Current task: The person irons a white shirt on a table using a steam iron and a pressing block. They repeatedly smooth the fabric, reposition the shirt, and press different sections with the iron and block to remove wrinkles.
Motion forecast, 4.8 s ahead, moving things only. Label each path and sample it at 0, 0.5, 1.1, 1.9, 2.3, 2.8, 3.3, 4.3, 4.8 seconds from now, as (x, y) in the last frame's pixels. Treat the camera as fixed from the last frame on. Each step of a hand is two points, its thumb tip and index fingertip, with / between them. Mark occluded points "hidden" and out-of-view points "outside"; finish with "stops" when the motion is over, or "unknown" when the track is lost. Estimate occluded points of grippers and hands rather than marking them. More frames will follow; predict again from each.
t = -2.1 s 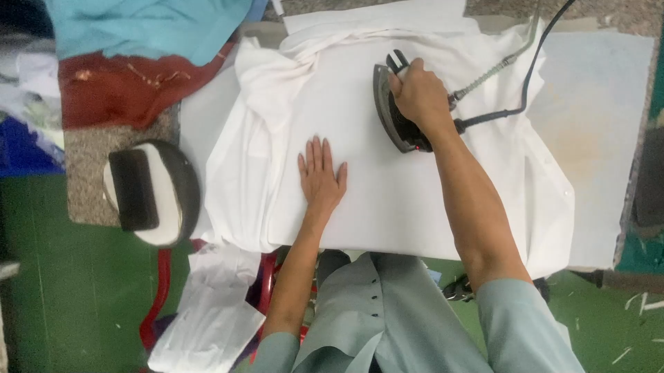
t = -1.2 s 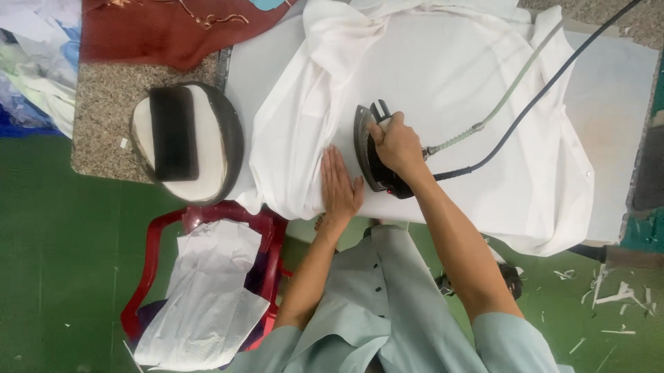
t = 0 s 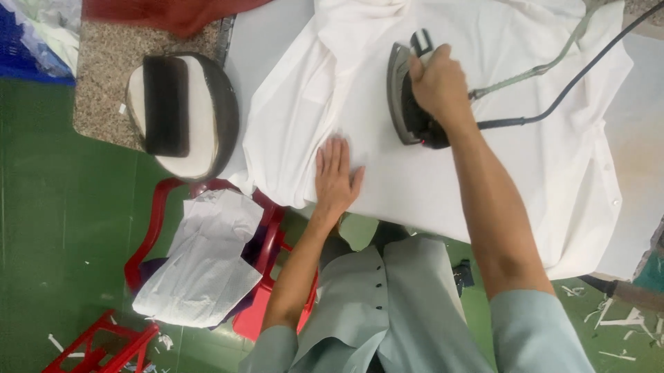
steam iron: (417, 99) (355, 187) (450, 100) (469, 157) (369, 151) (457, 206) (492, 173) (377, 194) (396, 143)
white shirt: (425, 150) (433, 138) (433, 138) (427, 117) (435, 123) stops
black rectangular pressing block: (166, 106) (168, 100) (367, 163) (436, 45) (436, 45) (436, 45) (445, 40) (220, 212) (321, 185)
left hand: (361, 167)/(344, 142) (191, 111)/(159, 88) (383, 176)/(378, 151) (412, 171)/(400, 142) (347, 239)/(320, 226) (329, 234)/(303, 218) (458, 68)/(447, 27) (227, 228)/(225, 195) (332, 206)/(320, 176)
right hand: (414, 54)/(433, 65) (336, 177)/(356, 172) (465, 56)/(479, 69) (476, 140)/(499, 138) (336, 186)/(347, 163) (449, 239)/(448, 230) (519, 161)/(536, 169) (342, 217)/(356, 205) (373, 131)/(395, 129)

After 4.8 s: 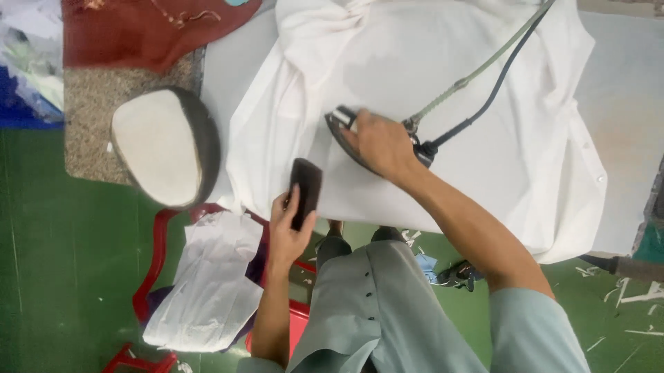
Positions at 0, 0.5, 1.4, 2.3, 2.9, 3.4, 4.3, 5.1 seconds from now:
steam iron: (373, 143) (494, 134) (604, 168) (645, 87) stops
white shirt: (425, 109) (425, 109) (425, 109) (425, 109) (425, 109) (402, 114) (417, 136) (552, 362)
black rectangular pressing block: (302, 193) (371, 102) (447, 191) (431, 202) (234, 59) (228, 61) stops
oval black and white pressing pad: (166, 147) (166, 147) (166, 147) (166, 147) (166, 147) (166, 148) (156, 146) (428, 167)
left hand: (313, 212)/(297, 184) (392, 115)/(391, 86) (458, 211)/(484, 200) (444, 219)/(462, 202) (244, 71)/(235, 37) (162, 165)/(116, 171) (153, 201)/(165, 182) (400, 189)/(385, 172)
right hand: (341, 135)/(363, 130) (519, 94)/(531, 115) (648, 142)/outside (560, 97)/(581, 80) (391, 40)/(392, 34) outside (459, 64)/(464, 65) outside

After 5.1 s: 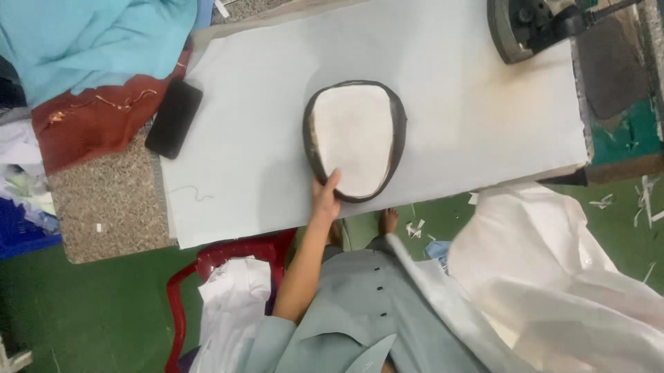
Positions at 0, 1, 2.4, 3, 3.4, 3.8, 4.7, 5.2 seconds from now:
white shirt: (550, 280) (370, 262) (386, 131) (385, 132) (371, 139) (354, 141) (378, 156) (361, 133)
left hand: (339, 166)/(326, 159) (288, 286)/(279, 272) (220, 157)/(214, 155) (268, 179)/(225, 178) (201, 172)/(197, 175) (300, 205)/(282, 193) (356, 160)/(353, 147) (267, 137)/(264, 150)
right hand: (591, 313)/(596, 304) (492, 267)/(477, 256) (421, 117)/(426, 98) (413, 123)/(420, 100) (379, 116)/(381, 96) (411, 120)/(425, 82) (390, 103)/(397, 77) (365, 48)/(366, 50)

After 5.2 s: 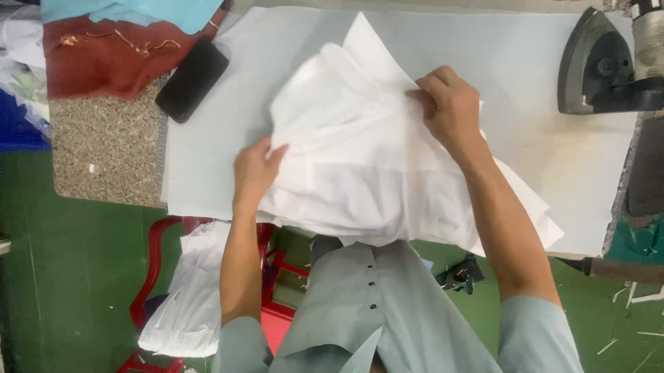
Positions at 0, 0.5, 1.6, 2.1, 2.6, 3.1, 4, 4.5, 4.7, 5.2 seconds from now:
steam iron: (604, 65) (604, 65) (604, 65) (604, 65) (601, 73) (404, 164) (417, 178) (358, 157) (346, 152) (421, 184)
white shirt: (384, 150) (378, 146) (395, 164) (414, 168) (402, 170) (380, 171) (375, 166) (369, 176) (369, 176) (377, 166)
left hand: (285, 145)/(278, 155) (344, 223)/(328, 198) (384, 155)/(369, 119) (449, 190)/(431, 150) (433, 168)/(421, 132) (369, 155)/(350, 124) (365, 156)/(346, 125) (310, 243)/(268, 218) (326, 242)/(287, 223) (364, 180)/(336, 150)
right hand: (418, 85)/(419, 90) (437, 149)/(455, 127) (404, 153)/(412, 129) (606, 96)/outside (620, 41)/(625, 28) (394, 143)/(417, 141) (410, 154)/(436, 158) (322, 162)/(340, 150) (312, 155)/(332, 142) (408, 162)/(434, 167)

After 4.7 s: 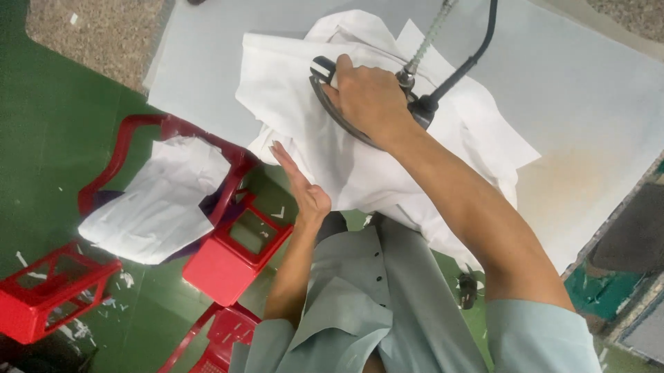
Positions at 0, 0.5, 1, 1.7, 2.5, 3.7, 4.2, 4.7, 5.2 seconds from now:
steam iron: (361, 104) (424, 165) (420, 107) (425, 99) (462, 151) (357, 129) (473, 194) (582, 81) (590, 72)
black rectangular pressing block: outside outside outside outside (379, 91) (203, 171) (362, 121) (430, 125) outside
left hand: (310, 186)/(276, 153) (370, 139)/(352, 97) (371, 133)/(352, 91) (252, 4)/outside (386, 114)/(392, 78) (178, 171)/(215, 153) (356, 150)/(365, 114) (424, 147)/(441, 123) (437, 4)/outside
right hand: (327, 89)/(353, 84) (423, 134)/(446, 148) (404, 71)/(435, 81) (411, 78)/(435, 85) (456, 132)/(478, 140) (322, 123)/(348, 120) (469, 170)/(491, 176) (579, 47)/(616, 56) (593, 82)/(640, 43)

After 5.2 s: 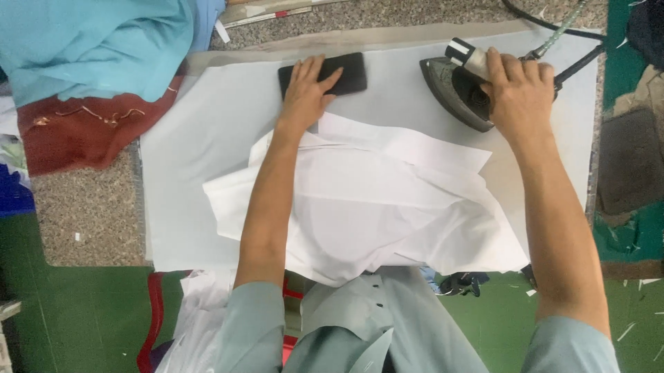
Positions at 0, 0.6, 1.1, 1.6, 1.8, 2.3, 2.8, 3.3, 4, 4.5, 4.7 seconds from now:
steam iron: (472, 88) (479, 98) (479, 98) (479, 98) (479, 98) (479, 98) (479, 98) (479, 98) (485, 88) (467, 120) (371, 198)
white shirt: (368, 197) (361, 199) (364, 178) (380, 172) (381, 170) (386, 182) (375, 184) (381, 177) (374, 188) stops
black rectangular pressing block: (323, 78) (318, 93) (318, 93) (318, 93) (318, 93) (318, 93) (318, 93) (318, 93) (320, 67) (357, 270) (331, 322)
left hand: (331, 92)/(339, 68) (263, 182)/(257, 172) (264, 116)/(254, 123) (318, 262)/(298, 232) (322, 263)/(309, 253) (330, 292)/(318, 271) (336, 199)/(327, 172) (357, 187)/(353, 158) (324, 86)/(321, 52) (376, 271)/(369, 247) (358, 317)/(337, 301)
right hand: (483, 90)/(496, 51) (378, 155)/(385, 141) (415, 115)/(422, 120) (384, 232)/(402, 208) (375, 260)/(386, 242) (415, 273)/(421, 260) (366, 178)/(366, 155) (365, 185)/(369, 168) (529, 91)/(528, 78) (448, 118)/(466, 91) (353, 214)/(359, 180)

